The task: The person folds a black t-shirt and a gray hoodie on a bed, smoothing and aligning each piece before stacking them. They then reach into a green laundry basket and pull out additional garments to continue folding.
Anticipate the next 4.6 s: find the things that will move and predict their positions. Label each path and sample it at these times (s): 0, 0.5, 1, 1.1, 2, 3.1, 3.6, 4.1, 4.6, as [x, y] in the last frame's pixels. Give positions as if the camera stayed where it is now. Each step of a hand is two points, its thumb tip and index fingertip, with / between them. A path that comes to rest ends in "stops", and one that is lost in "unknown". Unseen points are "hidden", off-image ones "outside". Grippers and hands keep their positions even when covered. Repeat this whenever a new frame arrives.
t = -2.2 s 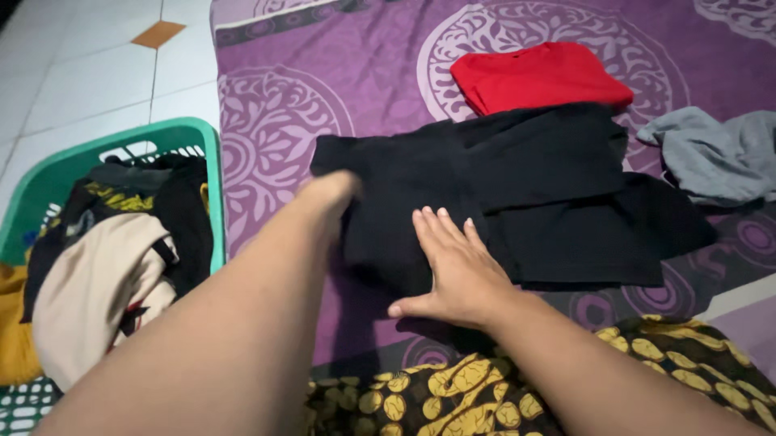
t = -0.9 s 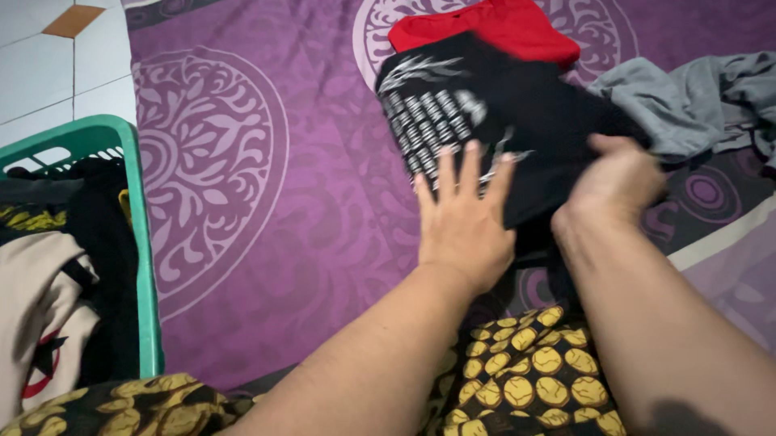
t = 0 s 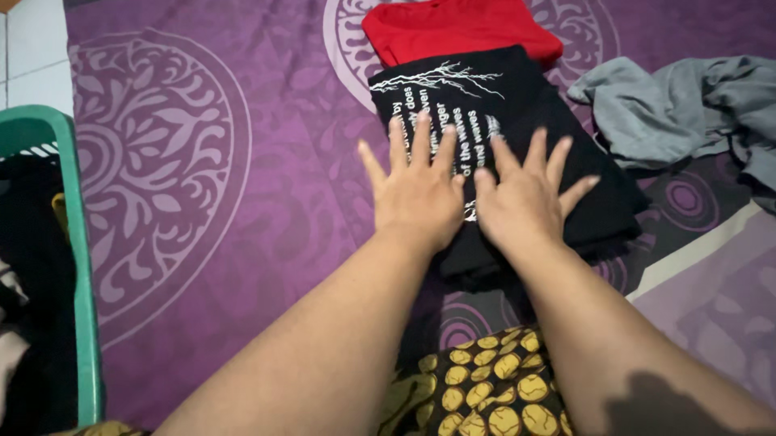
black t-shirt with white print: [503, 155] [495, 153] [510, 155] [514, 149] [592, 45] [444, 194] [450, 178] [508, 79] outside
left hand: [460, 177]/[450, 126] [448, 185]/[429, 136] [439, 159]/[414, 164] [443, 152]/[425, 151] [504, 116]/[482, 100] [344, 214]/[331, 217] [344, 201]/[350, 211] [375, 200]/[376, 208] [510, 262]/[463, 170]
right hand: [480, 175]/[498, 138] [467, 188]/[487, 151] [445, 157]/[472, 134] [443, 144]/[479, 125] [572, 57]/[553, 67] [514, 204]/[491, 206] [486, 180]/[466, 170] [527, 72]/[507, 60] outside

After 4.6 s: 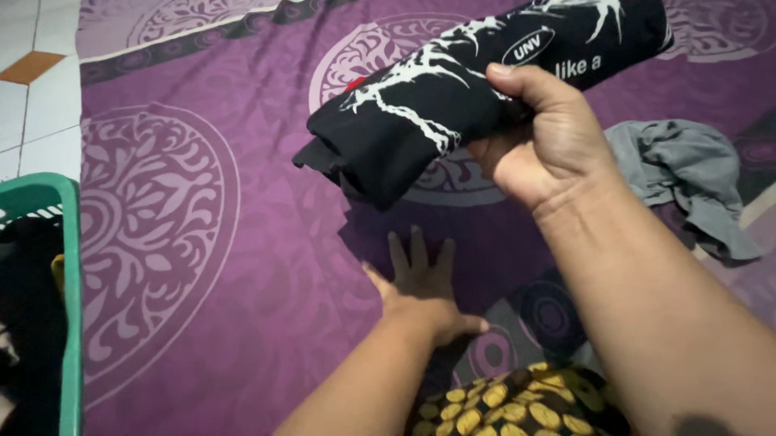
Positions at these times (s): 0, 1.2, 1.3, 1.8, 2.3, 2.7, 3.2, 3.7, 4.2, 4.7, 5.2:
black t-shirt with white print: [467, 91] [411, 104] [409, 98] [425, 98] [440, 97] [427, 95] [422, 117] stops
left hand: [487, 332]/[444, 239] [358, 130]/[379, 159] [354, 126]/[362, 149] [357, 72]/[358, 82] [383, 122]/[370, 127] [421, 129]/[404, 95] [429, 169]/[403, 130] [436, 226]/[408, 190] [436, 322]/[405, 269] [426, 372]/[399, 305] [423, 376]/[398, 306]
right hand: [499, 71]/[486, 63] [464, 96]/[451, 102] [459, 88]/[448, 90] [481, 19]/[471, 19] [490, 103]/[487, 99] [436, 116]/[457, 85] [436, 158]/[460, 119] [440, 223]/[455, 188] [446, 305]/[462, 260] [469, 343]/[466, 284] [484, 350]/[469, 285]

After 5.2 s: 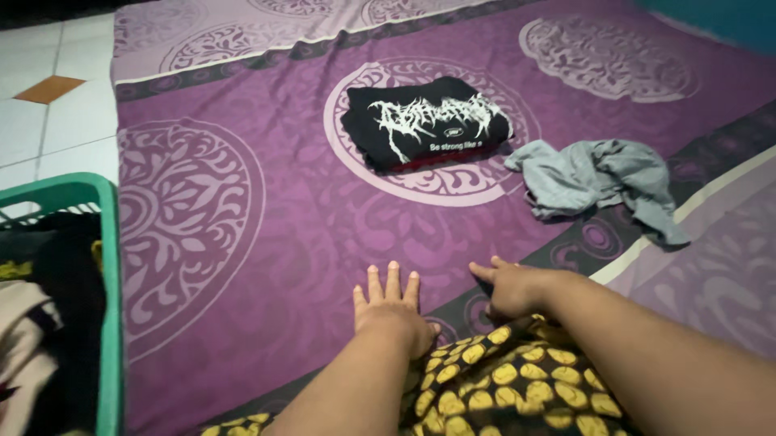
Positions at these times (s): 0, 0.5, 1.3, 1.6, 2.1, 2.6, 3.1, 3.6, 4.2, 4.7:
gray hoodie top: [597, 177] [597, 177] [597, 177] [597, 177] [523, 201] [470, 223] [479, 223] [471, 228] [479, 218] [481, 221]
left hand: [438, 326]/[413, 270] [438, 329]/[415, 267] [476, 275]/[459, 231] [474, 279]/[461, 238] [360, 203]/[400, 219] [333, 252]/[343, 252] [380, 236]/[378, 248] [362, 247]/[362, 245] [412, 254]/[372, 233] [413, 259]/[389, 236]
right hand: [487, 316]/[471, 264] [477, 312]/[476, 263] [550, 228]/[545, 212] [557, 231]/[568, 218] [387, 252]/[373, 236] [378, 271]/[381, 235] [386, 279]/[381, 250] [396, 234]/[388, 259] [408, 250]/[398, 240] [408, 216]/[378, 231]

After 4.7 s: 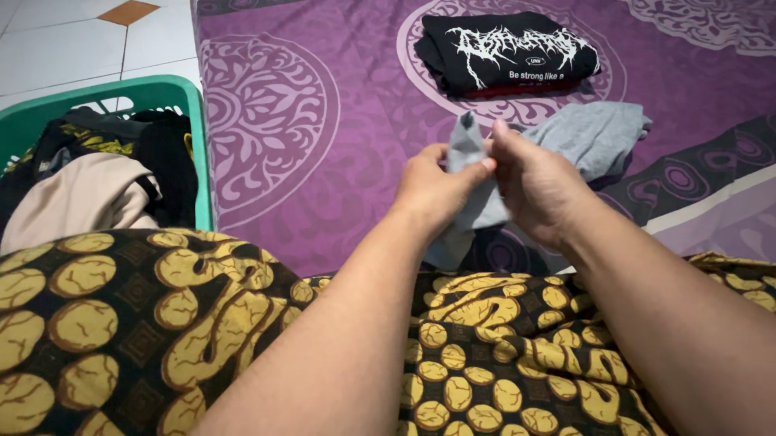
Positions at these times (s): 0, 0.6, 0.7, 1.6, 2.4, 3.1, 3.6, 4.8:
gray hoodie top: [558, 148] [510, 165] [504, 164] [482, 175] [418, 129] [368, 177] [388, 186] [435, 180]
left hand: [493, 170]/[465, 154] [412, 152]/[416, 151] [416, 145]/[423, 152] [446, 182]/[421, 199] [368, 113]/[337, 97] [433, 176]/[397, 154] [366, 163]/[345, 173] [347, 155]/[319, 187]
right hand: [497, 119]/[459, 140] [514, 162]/[514, 145] [505, 166]/[507, 146] [471, 185]/[466, 180] [495, 157]/[484, 138] [465, 227]/[437, 227] [474, 195]/[488, 176] [554, 149]/[546, 159]

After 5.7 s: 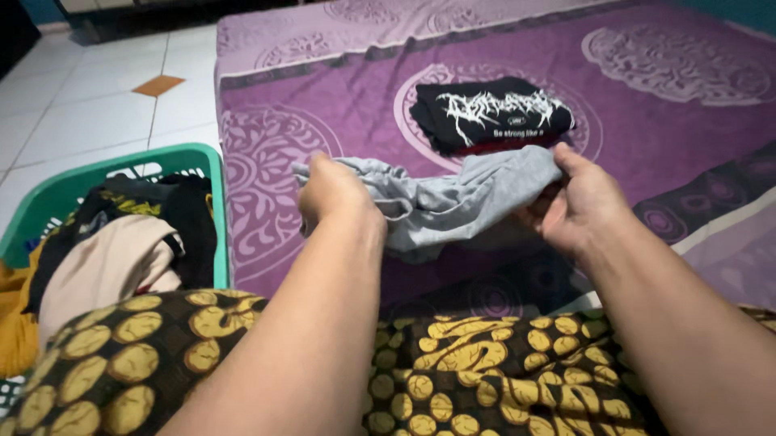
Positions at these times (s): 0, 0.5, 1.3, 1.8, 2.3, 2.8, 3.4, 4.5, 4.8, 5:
gray hoodie top: [436, 203] [440, 157] [426, 196] [427, 199] [426, 202] [424, 201] [429, 204] [433, 207] [426, 204] [410, 197]
left hand: [326, 153]/[343, 166] [292, 40]/[324, 43] [286, 166]/[302, 165] [371, 235]/[354, 214] [394, 281]/[392, 265] [394, 266]/[395, 269] [363, 263]/[345, 242] [315, 228]/[287, 232] [302, 205]/[288, 209] [268, 185]/[255, 176]
right hand: [563, 142]/[531, 148] [597, 60]/[567, 76] [525, 217]/[513, 224] [506, 231]/[515, 210] [501, 261]/[489, 252] [524, 233]/[513, 217] [474, 271]/[450, 224] [396, 337]/[380, 309] [363, 304]/[363, 301] [336, 299]/[336, 301]

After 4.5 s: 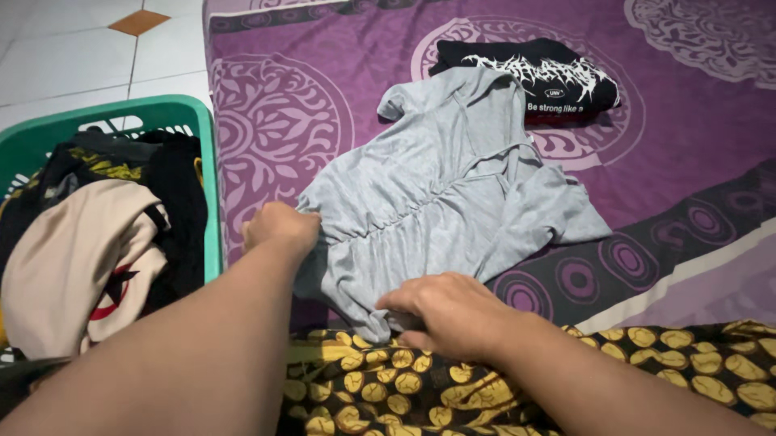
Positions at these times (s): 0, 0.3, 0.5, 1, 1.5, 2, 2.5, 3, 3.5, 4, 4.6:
gray hoodie top: [443, 194] [438, 193] [421, 186] [413, 193] [406, 199] [412, 189] [430, 202] [432, 210] [430, 206] [428, 200] [426, 194]
left hand: [313, 214]/[283, 218] [299, 189]/[283, 192] [260, 167]/[246, 156] [404, 225]/[377, 164] [414, 287]/[427, 246] [404, 274]/[427, 244] [432, 304]/[466, 279] [403, 313]/[397, 270] [347, 273]/[338, 262] [324, 220]/[312, 224] [288, 199]/[281, 200]
right hand: [404, 343]/[386, 310] [369, 307]/[368, 302] [339, 302]/[338, 302] [451, 230]/[449, 208] [533, 220]/[557, 207] [571, 194]/[580, 183] [651, 220]/[637, 220] [544, 222]/[541, 194] [526, 223]/[539, 205] [561, 183]/[562, 185] [529, 157]/[532, 137]

